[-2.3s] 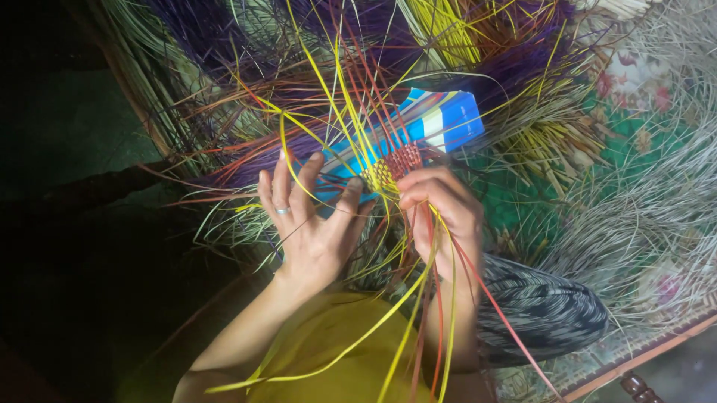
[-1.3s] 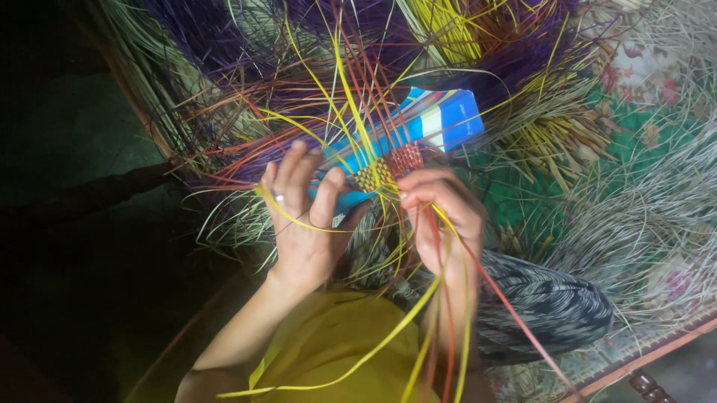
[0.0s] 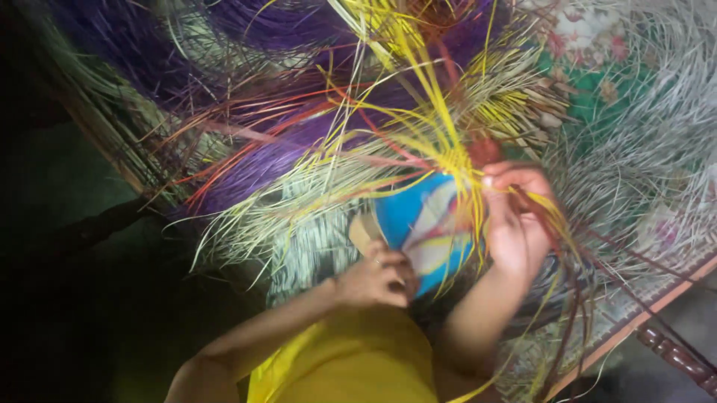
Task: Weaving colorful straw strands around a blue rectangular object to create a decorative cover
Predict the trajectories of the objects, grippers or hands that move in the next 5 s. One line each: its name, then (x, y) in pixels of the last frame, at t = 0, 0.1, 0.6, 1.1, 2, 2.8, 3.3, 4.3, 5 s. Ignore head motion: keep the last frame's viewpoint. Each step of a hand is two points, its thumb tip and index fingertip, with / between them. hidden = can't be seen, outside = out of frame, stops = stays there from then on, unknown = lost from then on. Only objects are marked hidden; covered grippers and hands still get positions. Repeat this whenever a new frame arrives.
yellow and red woven straw piece: (468, 158) (465, 164) (405, 174) (340, 166) (369, 171) (359, 190) (349, 204) (345, 213) (338, 223)
blue printed cardboard box: (417, 229) (423, 234) (400, 244) (369, 215) (391, 233) stops
left hand: (418, 290)/(410, 298) (410, 302)/(407, 306) (417, 291)/(420, 294) (337, 264)/(356, 276) (280, 220)/(298, 215) (328, 209)/(333, 185) (361, 166)/(362, 135) (340, 215)/(341, 207) (311, 219)/(335, 223)
right hand: (484, 179)/(496, 187) (479, 183)/(491, 197) (432, 190)/(440, 192) (363, 190)/(370, 188) (400, 185)/(406, 182) (390, 202)/(394, 195) (377, 217)/(380, 212) (398, 198)/(392, 187) (383, 212)/(380, 213)

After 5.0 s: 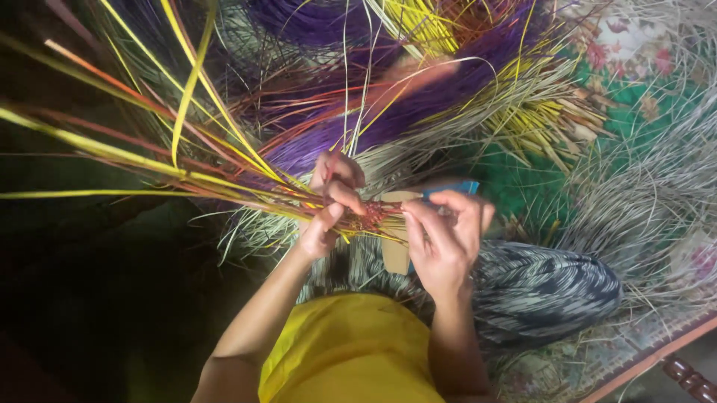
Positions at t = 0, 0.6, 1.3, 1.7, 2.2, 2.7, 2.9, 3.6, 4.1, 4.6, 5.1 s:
yellow and red woven straw piece: (361, 215) (363, 207) (357, 196) (367, 200) (351, 187) (395, 191) (395, 177) (433, 182) (418, 164) (392, 141) (346, 142)
left hand: (335, 209)/(357, 215) (354, 202)/(368, 206) (362, 166)/(367, 174) (358, 161)/(372, 179) (347, 155)/(359, 166) (404, 111)/(417, 139) (371, 90)/(395, 113) (421, 181)/(421, 146) (422, 210)/(430, 118) (380, 180)/(398, 165) (299, 54)/(311, 61)
right hand: (405, 208)/(403, 208) (414, 196)/(404, 193) (464, 185)/(554, 198) (398, 183)/(397, 177) (373, 148)/(380, 142) (376, 251)/(431, 121) (370, 250)/(430, 132) (420, 197)/(421, 197) (420, 165)/(406, 170) (396, 155)/(388, 168) (414, 194)/(407, 187)

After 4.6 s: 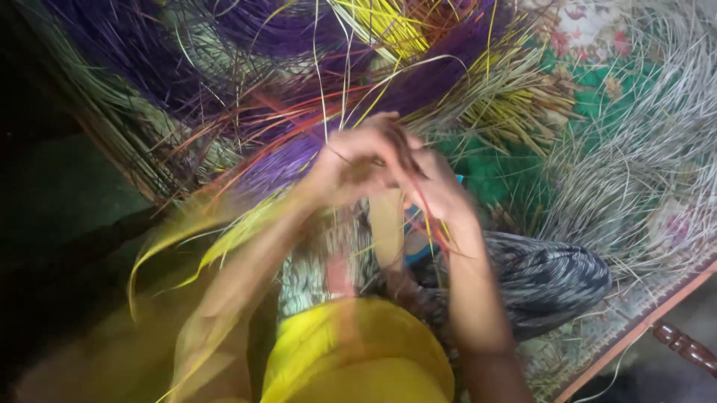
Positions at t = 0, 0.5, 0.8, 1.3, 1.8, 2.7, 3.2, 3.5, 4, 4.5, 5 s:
yellow and red woven straw piece: (392, 151) (344, 155) (363, 167) (364, 163) (372, 161) (370, 175) (376, 172) (374, 176) (394, 165) (395, 163) (392, 160)
left hand: (389, 193)/(402, 175) (288, 72)/(302, 78) (304, 83)/(325, 92) (277, 88)/(302, 94) (357, 134)/(357, 115) (337, 119)/(335, 127) (304, 119)/(313, 115) (319, 120)/(337, 118) (276, 109)/(264, 63) (379, 183)/(355, 157) (398, 197)/(377, 177)
right hand: (394, 163)/(387, 176) (417, 200)/(407, 193) (376, 231)/(402, 130) (398, 183)/(373, 152) (407, 175)/(401, 141) (396, 181)/(389, 154) (406, 186)/(397, 151) (398, 183)/(390, 158) (398, 179)/(391, 157) (393, 171)/(395, 138) (387, 177)/(393, 141)

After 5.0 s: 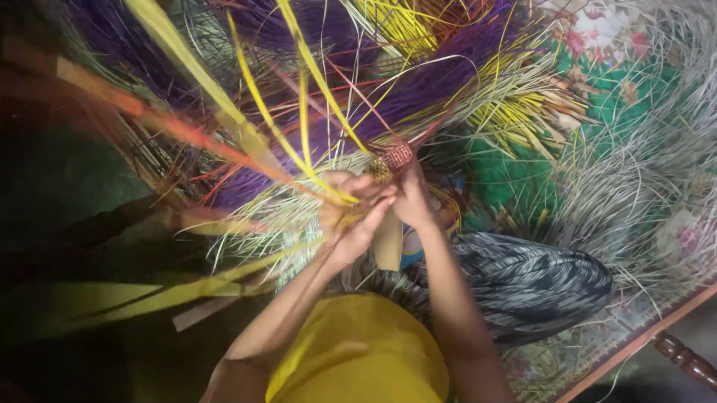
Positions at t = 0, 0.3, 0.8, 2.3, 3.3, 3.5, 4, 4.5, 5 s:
yellow and red woven straw piece: (390, 161) (392, 158) (368, 168) (368, 198) (360, 189) (361, 199) (360, 192) (355, 172) (353, 168)
left hand: (393, 201)/(371, 179) (384, 210)/(394, 203) (335, 138)/(318, 126) (104, 137)/(92, 145) (376, 245)/(377, 166) (340, 188)/(351, 156) (378, 215)/(364, 217) (296, 233)/(287, 210) (367, 187)/(336, 145)
right hand: (386, 178)/(393, 141) (381, 184)/(394, 147) (382, 176)/(386, 148) (395, 208)/(402, 207) (380, 204)/(381, 196) (405, 206)/(395, 191) (403, 199)/(393, 182) (397, 182)/(399, 179) (394, 177)/(395, 177)

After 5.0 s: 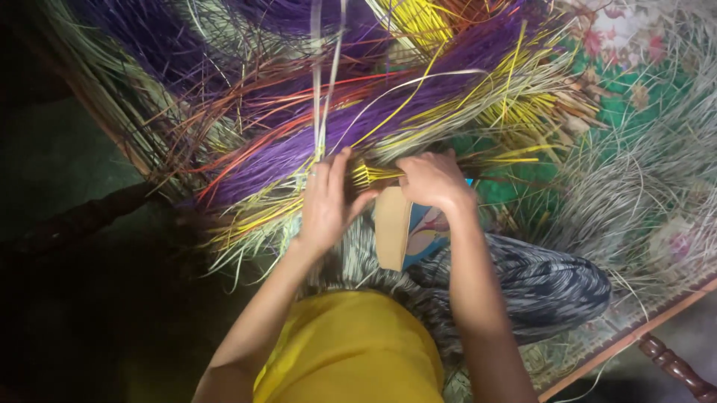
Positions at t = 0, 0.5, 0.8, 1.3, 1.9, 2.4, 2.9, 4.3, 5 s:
single purple straw strand: hidden hidden hidden hidden (387, 153) (414, 145) (395, 177) hidden (407, 158)
left hand: (377, 192)/(348, 148) (374, 206)/(354, 170) (372, 200)/(356, 160) (375, 207)/(363, 169) (388, 164)/(382, 164) (343, 124)/(353, 122) (316, 58)/(316, 44) (353, 152)/(362, 147) (365, 207)/(355, 166)
right hand: (403, 181)/(404, 180) (392, 148)/(376, 142) (375, 135)/(343, 107) (377, 139)/(373, 131) (393, 153)/(390, 153) (430, 151)/(431, 148) (423, 197)/(420, 199) (416, 186)/(409, 178) (441, 202)/(435, 202)

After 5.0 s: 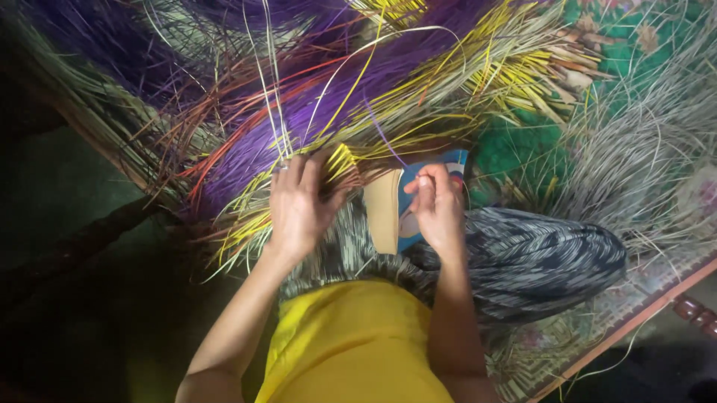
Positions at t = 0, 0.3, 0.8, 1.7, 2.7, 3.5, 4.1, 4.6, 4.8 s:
yellow and red woven straw piece: (345, 166) (353, 162) (325, 155) (267, 165) (261, 156) (268, 181) (289, 180) (299, 183) (301, 183)
blue printed cardboard box: (408, 204) (415, 195) (411, 188) (341, 186) (338, 185) (336, 178) stops
single purple straw strand: (383, 137) (379, 200) (378, 166) hidden (226, 172) (244, 233) (243, 210) (257, 220) (261, 221)
left hand: (347, 192)/(327, 152) (360, 191)/(331, 157) (345, 178)/(301, 142) (289, 193)/(239, 146) (249, 150)/(254, 134) (261, 191)/(267, 187) (293, 177)/(266, 164) (292, 181)/(261, 163) (294, 181)/(261, 166)
right hand: (425, 177)/(419, 178) (384, 259)/(402, 212) (397, 236)/(419, 208) (312, 156)/(310, 124) (293, 184)/(299, 154) (274, 199)/(303, 154) (289, 187)/(311, 165) (317, 189)/(335, 175) (321, 189)/(337, 175)

